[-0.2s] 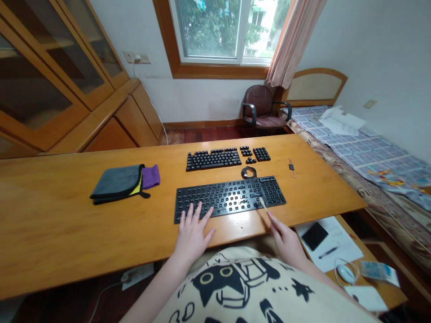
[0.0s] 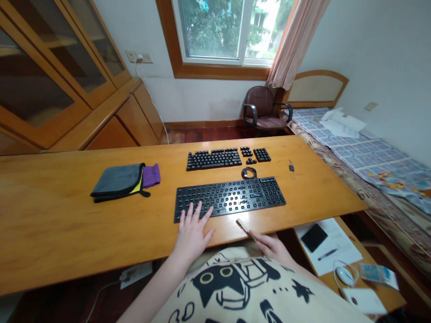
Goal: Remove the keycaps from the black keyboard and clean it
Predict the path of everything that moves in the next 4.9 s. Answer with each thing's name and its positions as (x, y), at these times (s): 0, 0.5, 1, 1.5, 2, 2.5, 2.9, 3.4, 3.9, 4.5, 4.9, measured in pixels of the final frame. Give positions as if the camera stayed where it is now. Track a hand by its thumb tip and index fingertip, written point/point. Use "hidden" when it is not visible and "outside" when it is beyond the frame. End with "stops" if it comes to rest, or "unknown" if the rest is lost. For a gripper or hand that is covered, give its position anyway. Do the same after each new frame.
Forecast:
cream toothbrush: (245, 230) (248, 221) (224, 220) (226, 212) (225, 212) (192, 217) (191, 226) (205, 223) (194, 226) (160, 233) (169, 219)
left hand: (211, 227)/(212, 208) (211, 227)/(212, 208) (231, 222)/(235, 223) (223, 217)/(222, 222) (222, 219)/(218, 222) (185, 229)/(188, 227) (182, 238)/(183, 243) (197, 234)/(200, 236) (183, 240)/(183, 243) (167, 245)/(168, 248) (169, 230)/(170, 233)
right hand: (261, 238)/(255, 227) (256, 236)/(251, 226) (236, 230)/(237, 233) (259, 200)/(256, 199) stops

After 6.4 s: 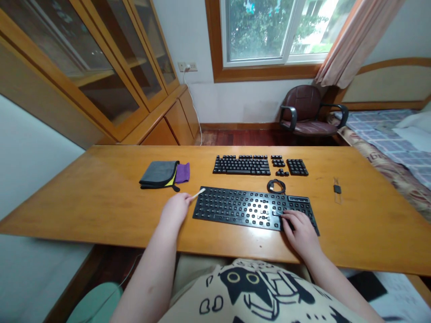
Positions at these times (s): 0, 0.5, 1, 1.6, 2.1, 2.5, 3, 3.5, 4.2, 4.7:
cream toothbrush: (196, 195) (230, 197) (172, 205) (223, 196) (186, 194) (193, 188) (217, 198) (182, 200) (194, 208) (183, 204)
left hand: (191, 199)/(191, 202) (224, 200)/(224, 203) (172, 206)/(171, 211) (214, 198)/(213, 201) (180, 198)/(181, 201) (190, 194)/(190, 197) (210, 201)/(209, 204) (177, 206)/(177, 210) (187, 213)/(186, 218) (183, 208)/(182, 213)

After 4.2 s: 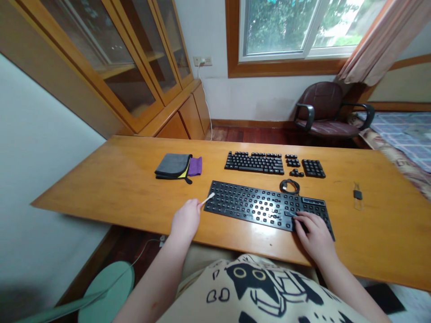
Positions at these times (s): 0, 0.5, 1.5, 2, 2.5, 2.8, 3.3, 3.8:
cream toothbrush: (205, 201) (195, 196) (195, 199) (220, 196) (244, 208) (189, 198) (244, 199) (185, 195)
left hand: (199, 205)/(197, 209) (195, 200)/(194, 205) (193, 203)/(191, 207) (213, 206)/(215, 203) (230, 220)/(237, 210) (184, 205)/(188, 200) (230, 202)/(239, 198) (173, 203)/(181, 197)

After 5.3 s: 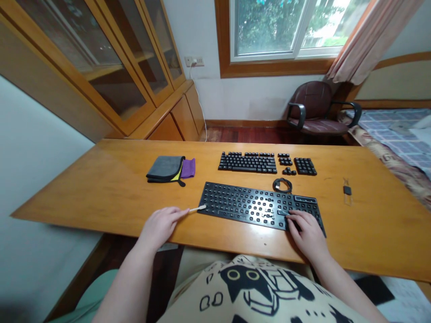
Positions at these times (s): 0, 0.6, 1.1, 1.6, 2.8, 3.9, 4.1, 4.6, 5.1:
cream toothbrush: (194, 210) (169, 206) (196, 206) (218, 219) (274, 201) (276, 212) (287, 205) (296, 213) (303, 221)
black keyboard without keycaps: (260, 206) (260, 206) (260, 206) (260, 206) (254, 218) stops
left hand: (177, 216)/(187, 211) (162, 215)/(172, 208) (176, 214)/(186, 206) (215, 223)/(219, 223) (230, 235)/(236, 225) stops
right hand: (290, 222)/(288, 220) (289, 222)/(287, 219) (289, 221)/(286, 220) (267, 233)/(260, 226) (286, 212)/(277, 207) (293, 215)/(288, 213) (300, 213)/(295, 212) (312, 217)/(307, 216) (321, 221)/(315, 221)

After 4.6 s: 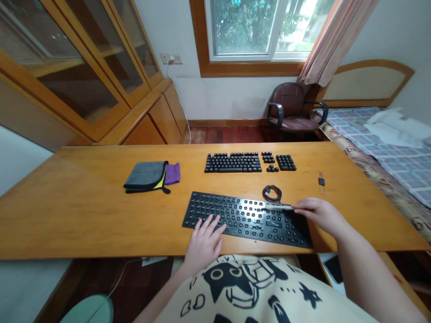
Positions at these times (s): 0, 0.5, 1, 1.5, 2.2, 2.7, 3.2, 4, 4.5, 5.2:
cream toothbrush: (281, 207) (288, 214) (293, 206) (314, 213) (296, 213) (316, 220) (332, 219) (323, 219) (316, 219) (331, 228)
right hand: (295, 209)/(291, 208) (302, 212)/(298, 212) (307, 210)/(302, 210) (331, 217)/(329, 217) (318, 216)/(314, 218) (330, 224)/(330, 225) (340, 221)/(340, 222) unknown

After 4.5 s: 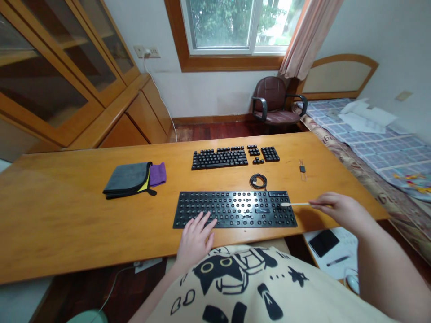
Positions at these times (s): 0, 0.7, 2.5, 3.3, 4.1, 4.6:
cream toothbrush: (299, 205) (312, 211) (308, 221) (188, 206) (207, 200) (215, 201)
left hand: (211, 232)/(216, 221) (210, 232)/(216, 220) (210, 232)/(216, 220) (193, 208)/(200, 204) (199, 204)/(201, 204) (207, 208)/(209, 207)
right hand: (317, 207)/(313, 208) (318, 212)/(317, 212) (321, 227)/(312, 219) (256, 209)/(251, 205) (270, 208)/(267, 205) (270, 208)/(268, 205)

